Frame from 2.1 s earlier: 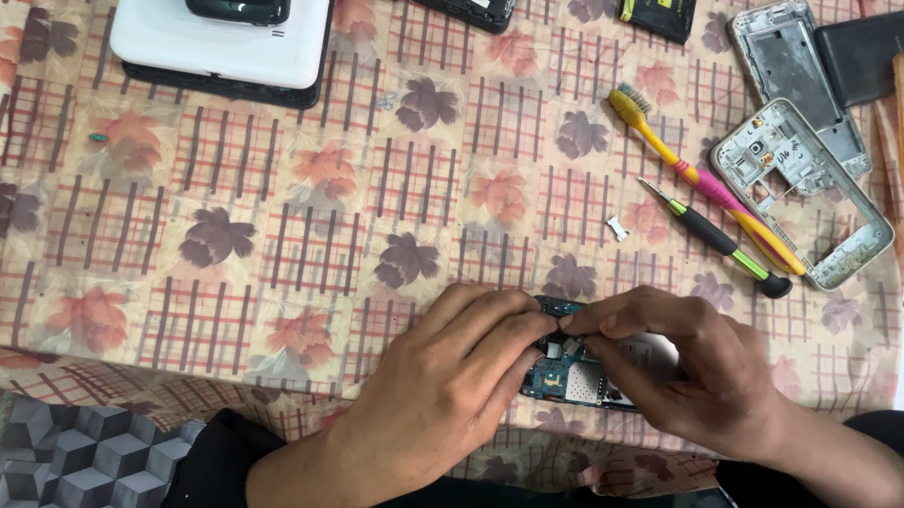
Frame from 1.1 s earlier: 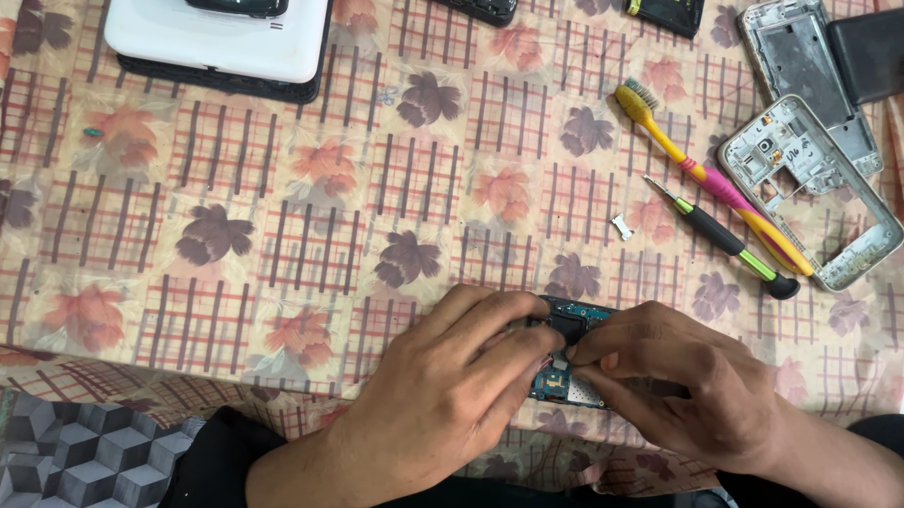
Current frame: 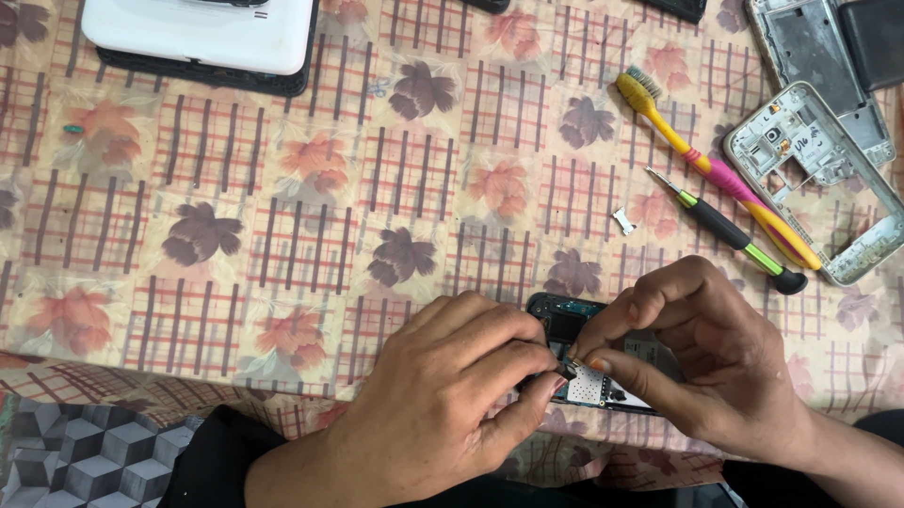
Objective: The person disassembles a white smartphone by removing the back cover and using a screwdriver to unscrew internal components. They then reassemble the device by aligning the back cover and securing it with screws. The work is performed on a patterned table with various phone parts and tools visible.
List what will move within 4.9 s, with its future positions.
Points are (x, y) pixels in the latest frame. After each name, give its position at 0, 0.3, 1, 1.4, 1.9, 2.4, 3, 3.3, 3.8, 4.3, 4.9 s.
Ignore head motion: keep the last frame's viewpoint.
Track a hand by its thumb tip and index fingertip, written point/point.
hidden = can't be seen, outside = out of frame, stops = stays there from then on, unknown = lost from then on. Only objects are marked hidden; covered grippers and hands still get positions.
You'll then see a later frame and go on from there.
opened smartphone with blue circuit board: (614, 356) (614, 355) (611, 356) (608, 358) (598, 359) stops
small phone camera module: (568, 368) (568, 370) (575, 360) hidden hidden hidden (553, 352) stops
left hand: (555, 395)/(543, 366) (554, 398)/(545, 368) (545, 386)/(552, 353) (536, 365)/(556, 319) (520, 362)/(552, 316) (517, 368)/(549, 323) (533, 374)/(544, 334) (536, 376)/(545, 340) (540, 378)/(537, 349) (539, 372)/(539, 339) (536, 364)/(536, 334)
right hand: (611, 357)/(640, 319) (611, 365)/(636, 323) (612, 383)/(630, 327) (641, 339)/(630, 326) (584, 362)/(577, 346) (573, 374)/(562, 355) (573, 369)/(574, 349) (578, 366)/(571, 349) (567, 368)/(574, 342) (563, 376)/(572, 353) (561, 376)/(579, 355)

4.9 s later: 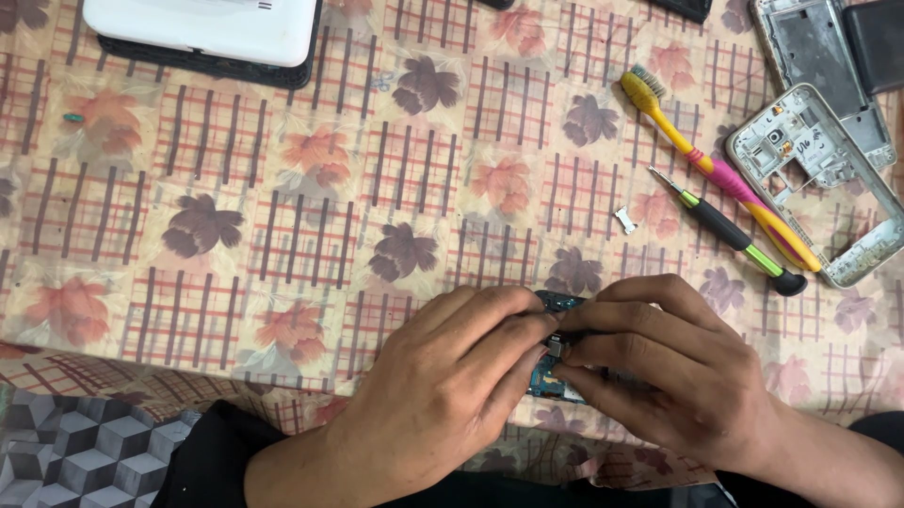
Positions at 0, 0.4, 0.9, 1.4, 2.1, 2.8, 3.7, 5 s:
opened smartphone with blue circuit board: (596, 353) (610, 356) (613, 356) (621, 355) (624, 353) (623, 351) (608, 353) (597, 350)
small phone camera module: (557, 344) (589, 328) (627, 308) (664, 289) (682, 305) hidden hidden hidden
left hand: (540, 358)/(541, 327) (526, 366)/(544, 319) (534, 364)/(543, 331) (529, 347)/(549, 313) (540, 358)/(552, 329) (538, 389)/(558, 338) (554, 416)/(581, 307) (552, 419)/(575, 312)
right hand: (565, 370)/(583, 349) (626, 342)/(624, 318) (632, 355)/(624, 332) (679, 298)/(676, 268) (696, 304)/(699, 294) (678, 472)/(675, 477) (594, 347)/(593, 324) (567, 400)/(567, 362)

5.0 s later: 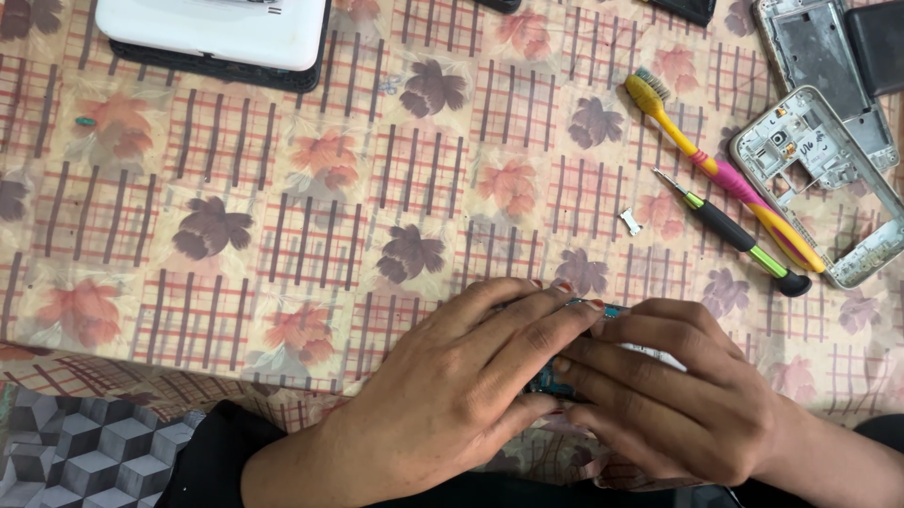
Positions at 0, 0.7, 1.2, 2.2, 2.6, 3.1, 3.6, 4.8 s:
opened smartphone with blue circuit board: (605, 353) (615, 357) (636, 359) (616, 351) (613, 351) (613, 351) (621, 354) (627, 353)
left hand: (559, 422)/(582, 315) (554, 419)/(589, 309) (566, 430)/(593, 308) (564, 421)/(590, 303) (558, 419)/(580, 300) (561, 422)/(588, 302) (558, 421)/(583, 305) (560, 422)/(552, 340)
right hand: (574, 403)/(574, 365) (627, 375)/(606, 346) (718, 294)/(703, 252) (600, 370)/(591, 334) (611, 374)/(587, 337) (614, 380)/(580, 336) (630, 368)/(578, 336) (639, 348)/(595, 325)

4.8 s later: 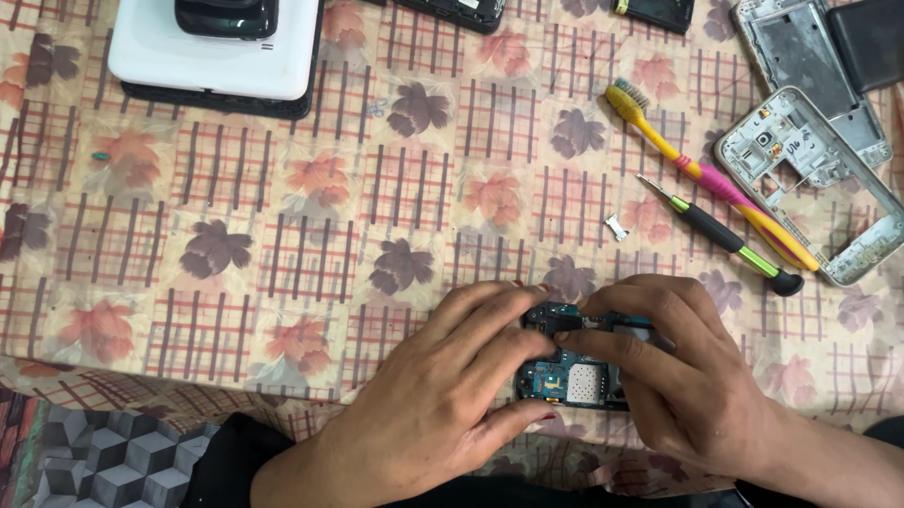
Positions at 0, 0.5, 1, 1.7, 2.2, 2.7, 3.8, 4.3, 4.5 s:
opened smartphone with blue circuit board: (610, 358) (611, 357) (614, 359) (613, 364) (628, 375) (624, 363) (630, 366) (631, 367) (616, 390)
white phone back housing frame: (809, 185) (809, 185) (809, 185) (809, 185) (809, 185) (809, 185) (788, 184) (853, 145) (651, 329)
green and black screwdriver: (719, 234) (719, 234) (719, 234) (719, 234) (711, 241) (722, 215) (686, 262) stops
left hand: (549, 429)/(538, 348) (547, 429)/(534, 350) (550, 427)/(541, 354) (545, 434)/(555, 320) (530, 377)/(561, 308) (517, 388)/(552, 350) (551, 427)/(565, 301) (554, 430)/(564, 298) (551, 432)/(536, 289)
right hand: (624, 354)/(577, 332) (586, 378)/(568, 354) (638, 335)/(597, 328) (727, 237)/(727, 232) (690, 254)/(699, 213) (718, 223)/(718, 184) (809, 207)/(846, 140) (900, 193)/outside (688, 375)/(683, 354)

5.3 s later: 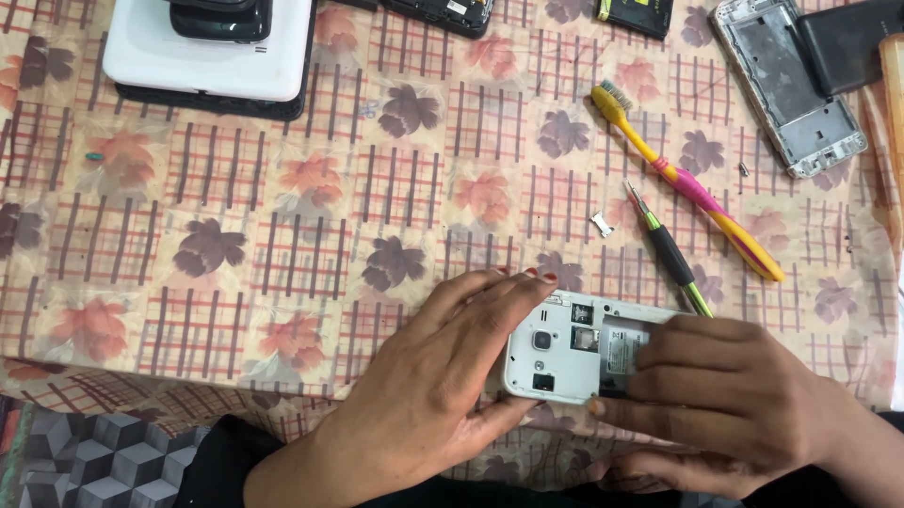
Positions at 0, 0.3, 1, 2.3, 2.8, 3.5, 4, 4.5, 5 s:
white phone back housing frame: (605, 353) (606, 346) (606, 355) (636, 288) (633, 292) (617, 294) (617, 293) (614, 295) (608, 344)
left hand: (538, 420)/(537, 284) (543, 426)/(539, 289) (546, 425)/(550, 293) (534, 410)/(543, 386) (547, 415)/(542, 393) (539, 393)/(546, 374) (571, 425)/(531, 391) (567, 387)/(530, 366) (531, 397)/(510, 355)
right hand: (626, 463)/(605, 408) (604, 420)/(567, 358) (607, 428)/(571, 359) (621, 349)/(627, 269) (615, 352)/(624, 272) (602, 358)/(604, 280) (605, 353)/(605, 279) (599, 354)/(603, 284) (606, 419)/(585, 340)

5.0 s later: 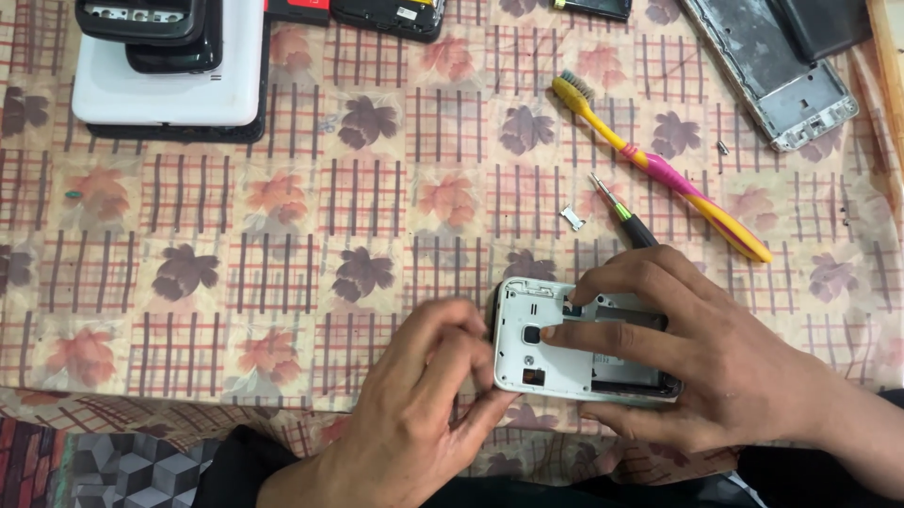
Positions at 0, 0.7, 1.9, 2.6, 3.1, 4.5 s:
opened smartphone with blue circuit board: (610, 356) (601, 342) (611, 389) (627, 393) (625, 380) (547, 342)
white phone back housing frame: (592, 341) (588, 335) (596, 384) (609, 385) (606, 375) (551, 364)
left hand: (518, 400)/(492, 359) (513, 391)/(525, 301) (546, 433)/(538, 319) (543, 447)/(550, 325) (522, 441)/(516, 334) (445, 389)/(469, 342)
right hand: (592, 419)/(563, 340) (577, 399)/(554, 330) (603, 458)/(555, 357) (612, 467)/(562, 323) (614, 445)/(568, 316) (621, 364)/(603, 313)

